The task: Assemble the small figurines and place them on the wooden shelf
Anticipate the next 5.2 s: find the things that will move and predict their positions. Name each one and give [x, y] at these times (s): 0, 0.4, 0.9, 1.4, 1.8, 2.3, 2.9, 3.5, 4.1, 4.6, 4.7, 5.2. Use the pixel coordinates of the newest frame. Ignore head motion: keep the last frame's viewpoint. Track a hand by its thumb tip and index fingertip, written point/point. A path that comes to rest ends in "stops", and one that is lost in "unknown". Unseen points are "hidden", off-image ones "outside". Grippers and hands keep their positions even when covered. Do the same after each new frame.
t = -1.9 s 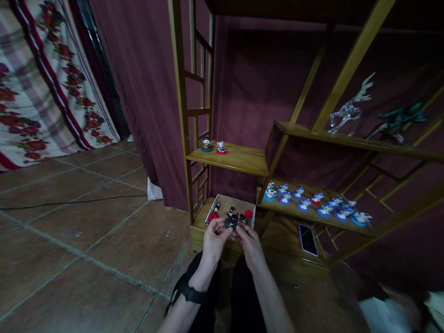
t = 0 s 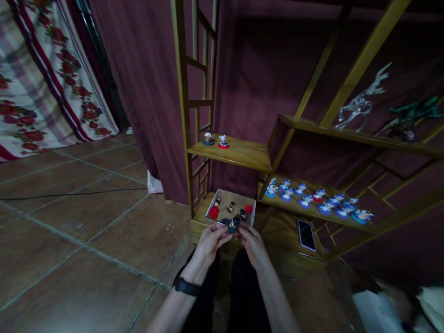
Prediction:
black-haired figurine with dark round base: [234, 226] [235, 226] [233, 226] [232, 223] [231, 224] [232, 229] [231, 231] [237, 229] [240, 232] [239, 234] [240, 233] [232, 227]
left hand: [229, 227]/[225, 230] [233, 230]/[229, 231] [231, 229]/[230, 227] [230, 227]/[227, 226] [229, 228]/[226, 225] [230, 233]/[227, 229] [234, 240]/[232, 230] [234, 237]/[235, 227] [234, 238]/[237, 228] [232, 238]/[237, 227] [233, 238]/[236, 227] [235, 236]/[233, 231]
right hand: [241, 228]/[238, 223] [240, 229]/[239, 227] [240, 228]/[237, 226] [240, 230]/[238, 224] [240, 230]/[238, 224] [237, 235]/[238, 228] [236, 236]/[237, 230] [237, 233]/[238, 224] [241, 237]/[239, 226] [242, 239]/[239, 227] [242, 239]/[239, 226] [237, 232]/[237, 227]

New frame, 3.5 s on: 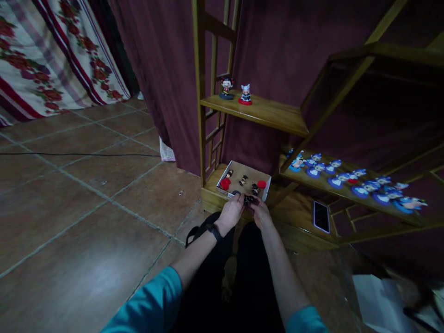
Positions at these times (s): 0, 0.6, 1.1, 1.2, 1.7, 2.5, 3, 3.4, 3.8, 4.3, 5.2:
left hand: [245, 208]/[247, 198] [245, 208]/[249, 199] [243, 208]/[249, 199] [244, 209]/[249, 199] [246, 207]/[245, 202] [244, 199]/[243, 195] [243, 198]/[242, 194] [244, 199]/[243, 195] stops

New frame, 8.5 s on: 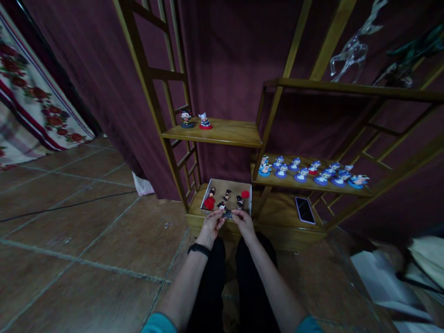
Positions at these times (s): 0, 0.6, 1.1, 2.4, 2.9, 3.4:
black-haired figurine with dark round base: [224, 210] [229, 214] [229, 217] stops

